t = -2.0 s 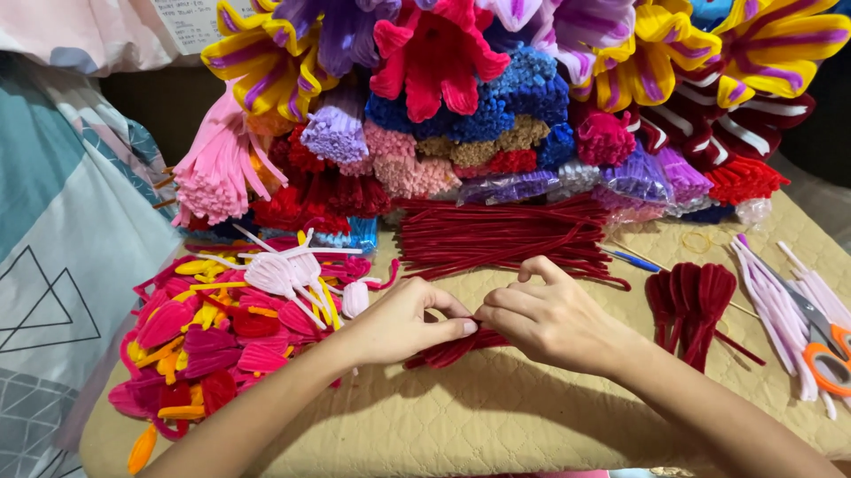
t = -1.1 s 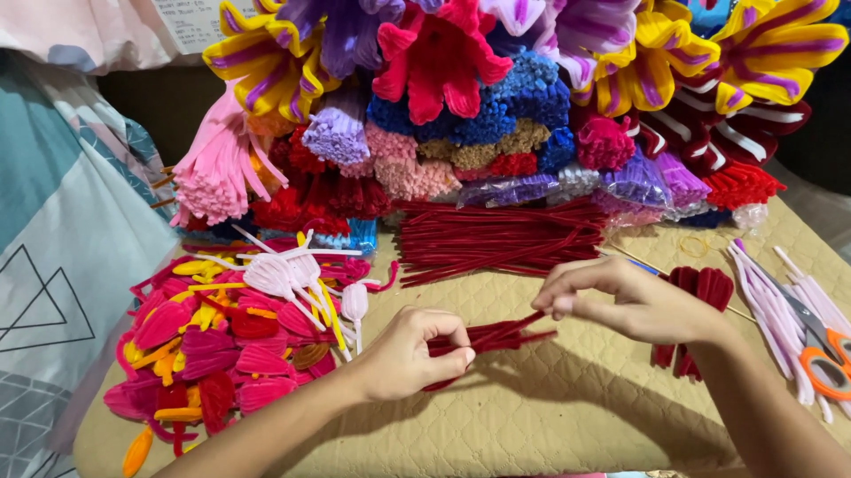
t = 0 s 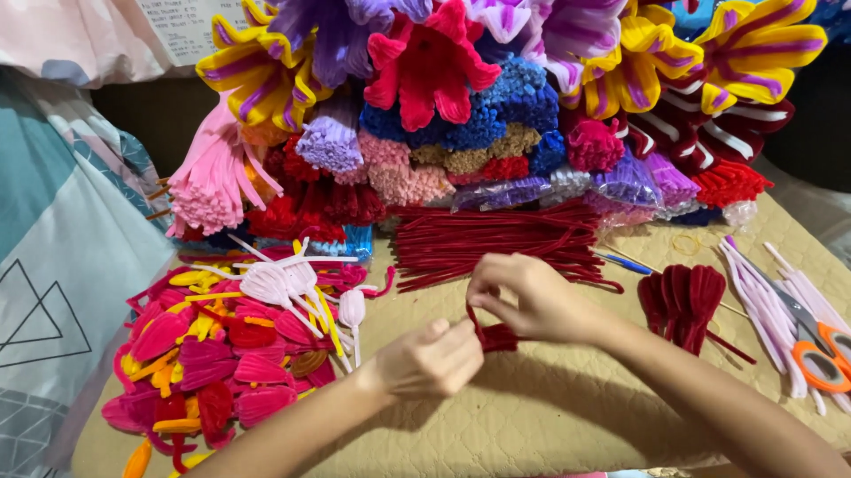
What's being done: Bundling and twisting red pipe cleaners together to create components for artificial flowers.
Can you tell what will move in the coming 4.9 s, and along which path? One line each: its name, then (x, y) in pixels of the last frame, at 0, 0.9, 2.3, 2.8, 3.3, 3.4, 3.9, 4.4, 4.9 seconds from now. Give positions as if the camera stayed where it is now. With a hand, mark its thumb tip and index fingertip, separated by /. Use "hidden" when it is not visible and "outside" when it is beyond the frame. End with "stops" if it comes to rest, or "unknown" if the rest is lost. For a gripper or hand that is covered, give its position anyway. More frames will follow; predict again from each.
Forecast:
dark red pipe cleaner petal: (472, 332) (452, 329) (468, 327) (466, 329) (461, 331) (471, 332) (470, 259) (501, 292) (684, 267)
left hand: (482, 354)/(467, 350) (448, 323)/(444, 340) (466, 332)/(453, 337) (462, 330)/(453, 334) (465, 334)/(454, 334) (462, 327)/(457, 329) (504, 288)/(494, 286) (515, 329)/(498, 340) (462, 290)/(462, 262)
right hand: (471, 302)/(472, 301) (477, 334)/(475, 341) (477, 320)/(481, 326) (475, 327)/(472, 331) (473, 332)/(472, 325) (476, 328)/(474, 332) (490, 297)/(486, 296) (511, 282)/(500, 265) (709, 247)/(714, 235)

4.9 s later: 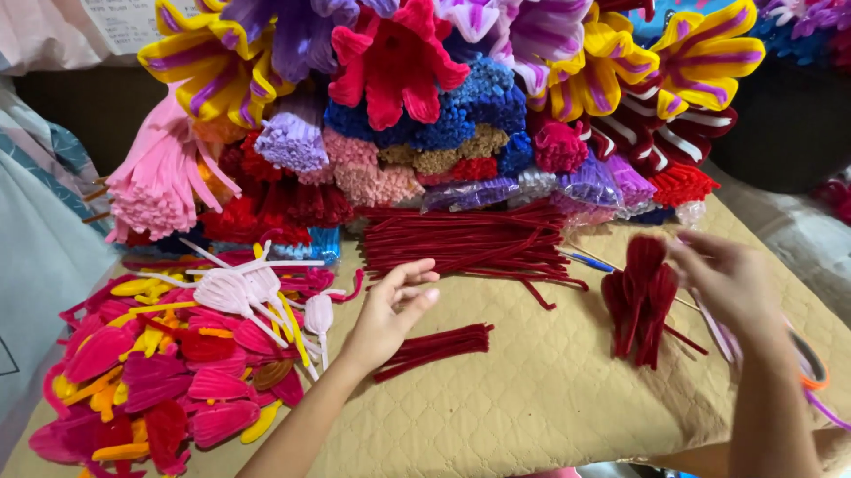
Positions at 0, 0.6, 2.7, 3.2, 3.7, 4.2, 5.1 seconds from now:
dark red pipe cleaner petal: (645, 266) (637, 281) hidden hidden hidden hidden hidden
bunch of dark red pipe cleaner petals: (640, 305) (630, 294) (653, 276) stops
long dark red pipe cleaner: hidden hidden hidden hidden (417, 223) (430, 243) (376, 195)
left hand: (434, 293)/(433, 264) (437, 301)/(441, 274) (435, 294)/(437, 275) (383, 262)/(384, 240) (358, 252)/(354, 228) (409, 289)/(415, 265) (366, 253)/(386, 253)
right hand: (667, 246)/(671, 234) (607, 313)/(673, 263) (681, 314)/(671, 296) (470, 233)/(470, 231) (484, 215)/(477, 208) (481, 236)/(472, 228) (439, 359)/(438, 351)

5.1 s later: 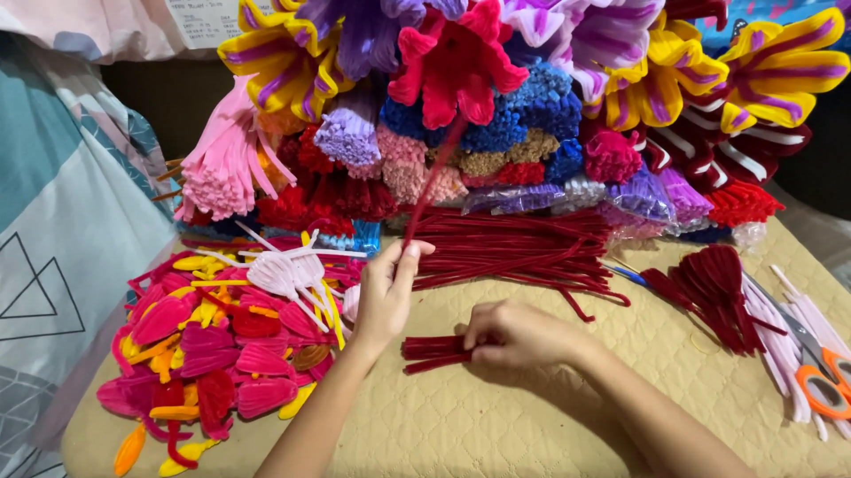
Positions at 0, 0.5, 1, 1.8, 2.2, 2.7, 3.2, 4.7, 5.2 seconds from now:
long dark red pipe cleaner: (428, 193) (435, 189) (390, 229) (329, 200) (371, 232) (441, 217) (486, 309) (481, 302) (481, 301)
short dark red pipe cleaner: hidden (494, 284) (458, 291) (441, 279) (451, 300) (553, 310) (515, 303) (489, 297) (486, 297)
short dark red pipe cleaner: hidden (470, 307) (450, 307) (453, 315) (460, 333) (459, 327) (468, 344) stops
left hand: (414, 248)/(433, 250) (438, 259)/(440, 259) (431, 253)/(443, 248) (406, 243)/(422, 231) (442, 263)/(456, 260) (420, 256)/(446, 251) (472, 313)/(479, 318) (481, 313)/(486, 316) (479, 316)/(480, 312)
right hand: (476, 360)/(475, 351) (492, 298)/(487, 293) (468, 303)/(462, 303) (473, 311)/(463, 302) (473, 300)/(458, 292) (543, 290)/(543, 294) (515, 310)/(511, 309) (490, 297)/(489, 299) (488, 297)/(486, 298)

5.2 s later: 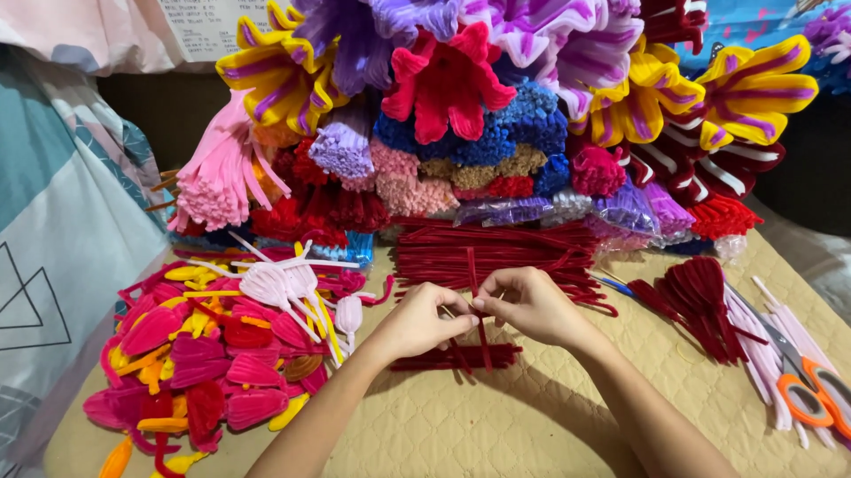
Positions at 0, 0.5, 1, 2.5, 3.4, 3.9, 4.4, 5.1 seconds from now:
right hand: (479, 308)/(477, 309) (478, 301)/(473, 300) (484, 304)/(477, 296) (475, 307)/(470, 309) (480, 315)/(472, 300) (472, 306)/(471, 305) (482, 311)/(470, 301) (480, 300)/(475, 290)

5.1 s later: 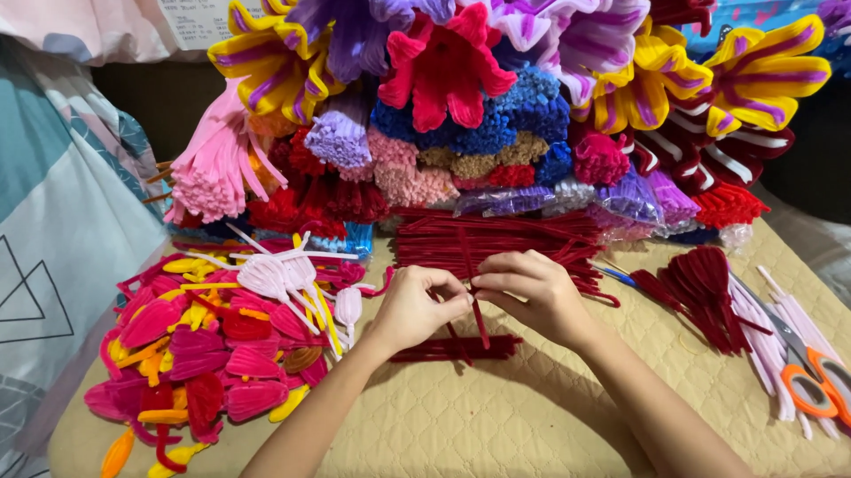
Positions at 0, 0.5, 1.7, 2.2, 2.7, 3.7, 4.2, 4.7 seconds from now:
long dark red pipe cleaner: (468, 289) (477, 304) (432, 225) (452, 265) (459, 273) (474, 279) (465, 268) (466, 271)
short dark red pipe cleaner: (472, 291) (485, 308) (431, 247) (460, 277) (472, 287) (478, 296) (470, 292) (469, 289)
short dark red pipe cleaner: (457, 341) (457, 341) (436, 309) (482, 259) (480, 247) (483, 257) (471, 245) (490, 283)
left hand: (470, 303)/(470, 299) (478, 306)/(474, 308) (440, 250)/(443, 239) (475, 265)/(471, 279) (484, 278)/(487, 265) (490, 286)/(490, 280) (484, 273)/(481, 278) (475, 289)/(479, 287)
right hand: (479, 292)/(474, 283) (485, 299)/(487, 305) (444, 327)/(446, 331) (484, 276)/(478, 270) (478, 262)/(474, 252) (486, 269)/(478, 264) (475, 262)/(470, 246) (483, 264)/(489, 272)

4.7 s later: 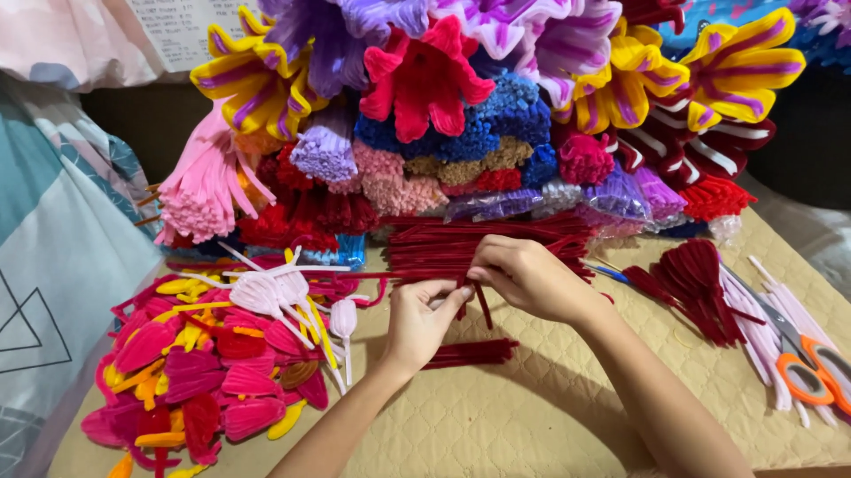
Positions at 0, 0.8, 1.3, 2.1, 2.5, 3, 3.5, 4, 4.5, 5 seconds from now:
long dark red pipe cleaner: (455, 278) (457, 280) (454, 278) (457, 278) (459, 279) (456, 278) (460, 283) (462, 287) (426, 243) (422, 248)
short dark red pipe cleaner: (460, 295) (464, 303) (460, 300) (461, 301) (463, 302) (460, 299) (463, 296) (469, 309) (425, 272) (423, 271)
short dark red pipe cleaner: (477, 289) (484, 298) (478, 295) (476, 272) (472, 267) (468, 266) (477, 296) (478, 300) (433, 269) (431, 270)
left hand: (466, 294)/(470, 292) (477, 291)/(473, 302) (471, 292)/(467, 298) (478, 293)/(476, 295) (480, 292)/(478, 293) (475, 294)/(475, 291) (465, 301)/(470, 303) (480, 311)/(484, 296) (445, 267)/(439, 251) (438, 265)/(437, 255)
right hand: (471, 270)/(478, 278) (481, 283)/(469, 278) (475, 284)/(465, 270) (478, 273)/(475, 280) (477, 271)/(475, 263) (472, 274)/(471, 264) (477, 284)/(482, 290) (475, 289)/(482, 292) (453, 344)/(462, 340) (478, 374)/(476, 369)

